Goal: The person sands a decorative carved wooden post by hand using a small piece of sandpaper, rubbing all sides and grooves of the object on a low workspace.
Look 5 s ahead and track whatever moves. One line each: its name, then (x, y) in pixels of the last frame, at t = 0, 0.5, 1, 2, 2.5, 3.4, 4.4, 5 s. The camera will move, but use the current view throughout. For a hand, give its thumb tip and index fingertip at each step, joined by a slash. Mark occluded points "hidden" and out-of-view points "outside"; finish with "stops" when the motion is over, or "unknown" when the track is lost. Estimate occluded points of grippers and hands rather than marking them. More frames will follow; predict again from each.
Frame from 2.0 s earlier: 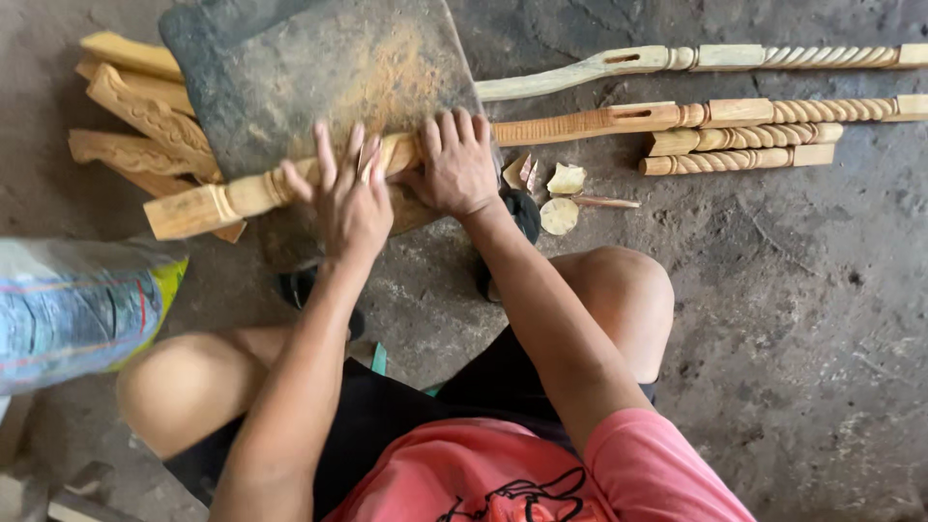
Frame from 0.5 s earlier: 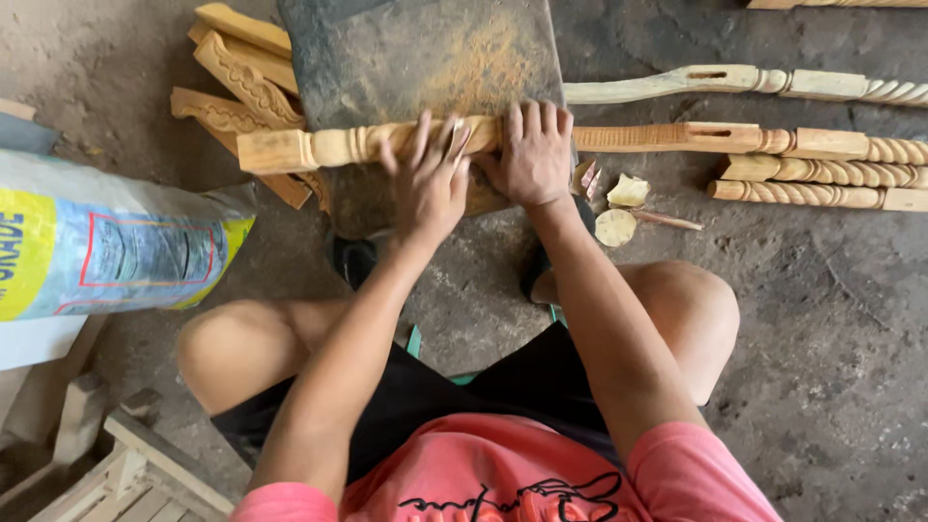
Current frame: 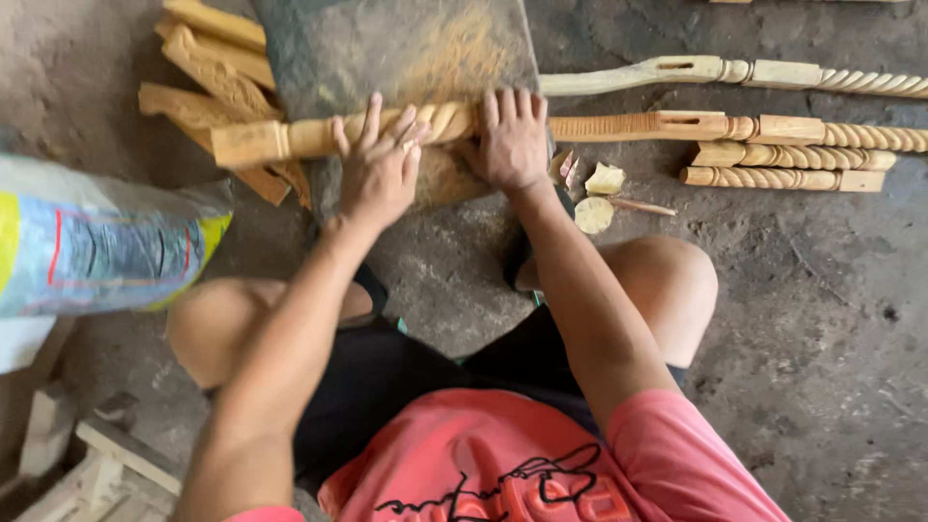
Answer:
spiral-carved wooden post: (380, 130) (357, 147) (357, 147) (388, 117) (441, 146) (448, 157) (454, 149) (451, 136)
small folded piece of sandpaper: (407, 136) (418, 197) (424, 188) (559, 175) (549, 55) hidden (516, 75) (525, 59)
left hand: (411, 147)/(424, 121) (418, 217)/(418, 187) (416, 200)/(415, 164) (411, 141)/(375, 74) (466, 150)/(439, 130) (470, 159)/(445, 121) (476, 165)/(444, 128) (459, 151)/(441, 129)
right hand: (457, 145)/(490, 89) (417, 217)/(436, 185) (424, 222)/(417, 190) (546, 182)/(540, 165) (537, 69)/(539, 68) (507, 135)/(514, 101) (509, 77)/(515, 62) (516, 85)/(513, 77)

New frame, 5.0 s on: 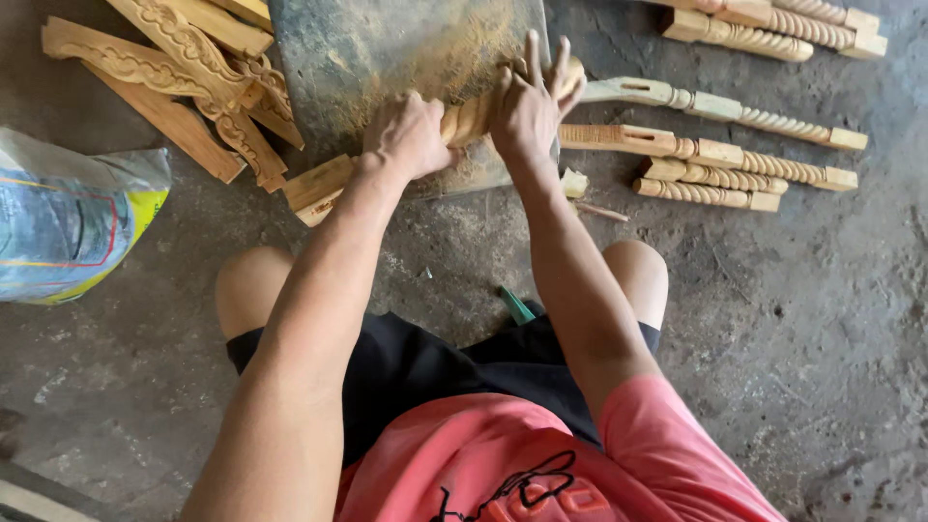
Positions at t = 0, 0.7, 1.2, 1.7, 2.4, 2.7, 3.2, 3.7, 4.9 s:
spiral-carved wooden post: (438, 135) (436, 131) (436, 129) (435, 129) (439, 149) (435, 156) (430, 145) (433, 149) (440, 143)
small folded piece of sandpaper: (519, 68) (529, 82) (531, 67) (533, 56) (533, 68) (525, 81) (521, 74) (541, 114) (535, 89)
left hand: (443, 151)/(424, 126) (450, 158)/(431, 126) (446, 142)/(425, 140) (448, 154)/(424, 124) (444, 139)/(429, 132) (459, 169)/(427, 136) (457, 153)/(427, 122) stops
right hand: (510, 92)/(503, 83) (534, 65)/(536, 49) (532, 88)/(526, 70) (529, 74)/(522, 57) (534, 81)/(524, 90) (520, 89)/(518, 92) (522, 93)/(519, 80) (535, 108)/(527, 83) (526, 99)/(530, 73)

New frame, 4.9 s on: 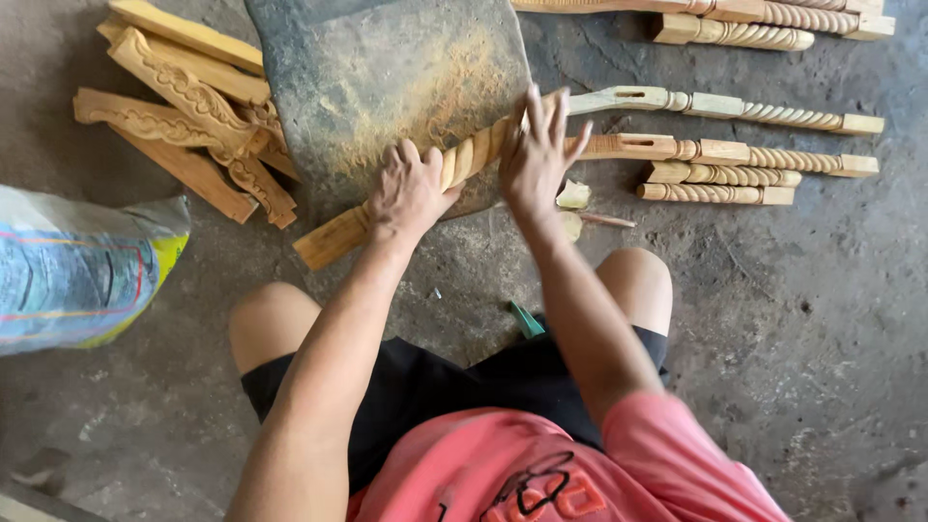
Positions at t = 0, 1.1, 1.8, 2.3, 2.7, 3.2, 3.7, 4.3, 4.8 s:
small folded piece of sandpaper: (522, 117) (558, 171) (545, 116) (530, 100) (520, 87) (502, 108) (483, 128) (494, 84) (489, 97)
left hand: (456, 186)/(428, 161) (462, 195)/(419, 159) (450, 179)/(417, 154) (438, 167)/(416, 151) (422, 162)/(411, 156) (447, 176)/(415, 146) (438, 171)/(412, 138) (428, 159)/(418, 148) (427, 147)/(412, 136)
right hand: (514, 127)/(517, 102) (562, 175)/(547, 159) (547, 129)/(547, 108) (534, 109)/(531, 90) (520, 91)/(511, 88) (482, 129)/(488, 102) (479, 145)/(482, 118) (492, 104)/(496, 88) (482, 100)/(480, 88)

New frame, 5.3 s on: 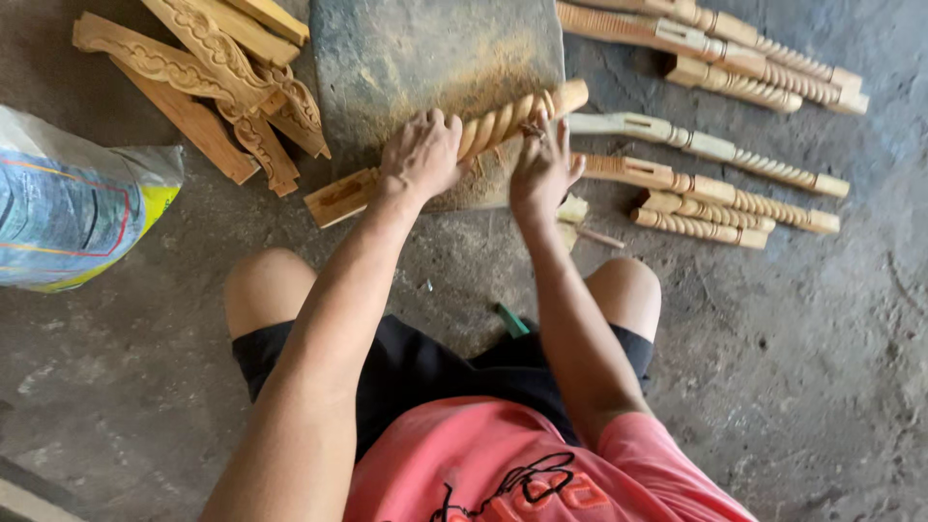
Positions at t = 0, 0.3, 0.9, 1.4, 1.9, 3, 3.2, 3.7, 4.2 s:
spiral-carved wooden post: (450, 148) (452, 146) (445, 152) (423, 150) (468, 139) (474, 137) stops
small folded piece of sandpaper: (532, 128) (538, 112) (541, 193) (572, 210) (542, 208) (489, 147) (513, 91) (494, 99) hidden
left hand: (453, 165)/(444, 141) (462, 155)/(446, 130) (463, 156)/(441, 132) (348, 224)/(307, 158) (431, 198)/(403, 158) (412, 176)/(412, 157) (417, 177)/(418, 157) (423, 172)/(414, 153) (417, 165)/(417, 155)
right hand: (540, 139)/(526, 139) (533, 107)/(544, 75) (537, 197)/(532, 185) (553, 221)/(565, 192) (531, 210)/(531, 207) (481, 148)/(483, 120) (507, 103)/(506, 86) (487, 103)/(478, 111) (471, 147)/(479, 115)

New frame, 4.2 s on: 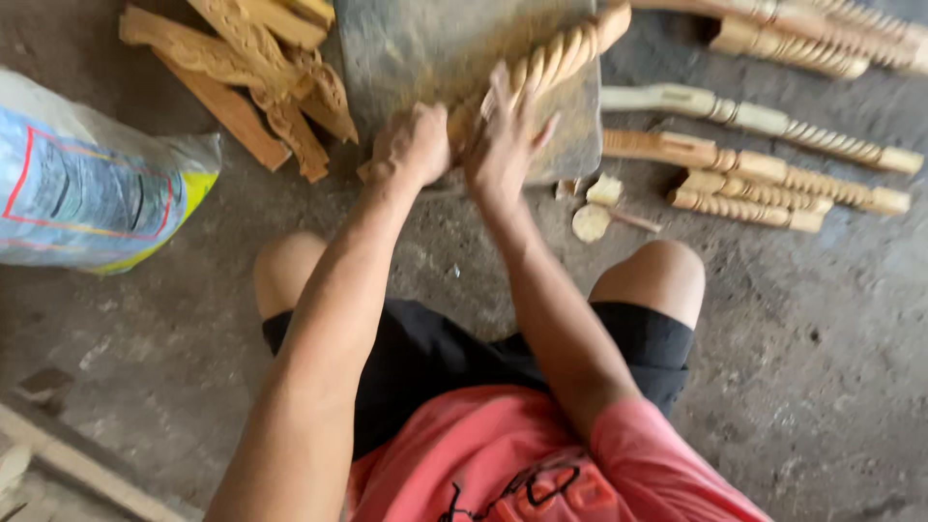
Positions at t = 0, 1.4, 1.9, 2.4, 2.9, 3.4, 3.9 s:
spiral-carved wooden post: (497, 96) (457, 122) (435, 118) (434, 136) (436, 137) (441, 129) (443, 130)
small folded piece of sandpaper: hidden (568, 165) (591, 152) (546, 98) (570, 57) (555, 90) (551, 60)
left hand: (436, 129)/(436, 119) (421, 169)/(401, 135) (490, 132)/(457, 96) (484, 139)/(449, 114) (489, 139)/(456, 111) stops
right hand: (491, 109)/(500, 74) (567, 176)/(558, 162) (592, 163)/(580, 147) (542, 102)/(540, 84) (570, 63)/(563, 55) (554, 89)/(547, 70) (552, 75)/(548, 67)

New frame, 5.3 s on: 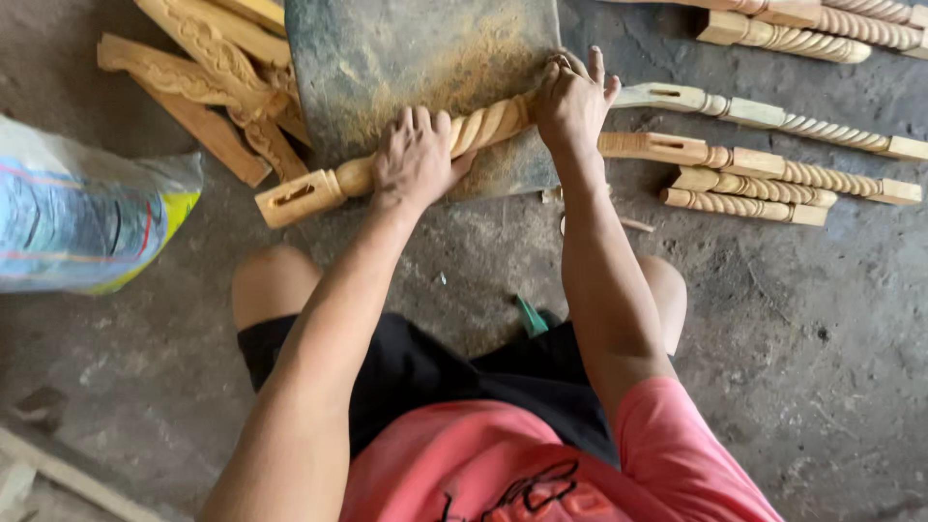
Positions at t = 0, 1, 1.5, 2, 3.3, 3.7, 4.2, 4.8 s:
small folded piece of sandpaper: (557, 62) (527, 81) (529, 107) (523, 92) (564, 99) (556, 100) (558, 98) (541, 104)
left hand: (467, 155)/(436, 125) (444, 132)/(442, 116) (467, 153)/(435, 127) (468, 158)/(437, 140) (464, 170)/(443, 133) (446, 155)/(437, 140) (446, 153)/(441, 138) (454, 148)/(446, 137)
right hand: (557, 71)/(549, 75) (524, 95)/(519, 100) (523, 119)/(519, 102) (525, 101)/(519, 95) (562, 104)/(556, 105) (557, 105)/(552, 105) (554, 94)/(563, 84) (531, 111)/(536, 101)

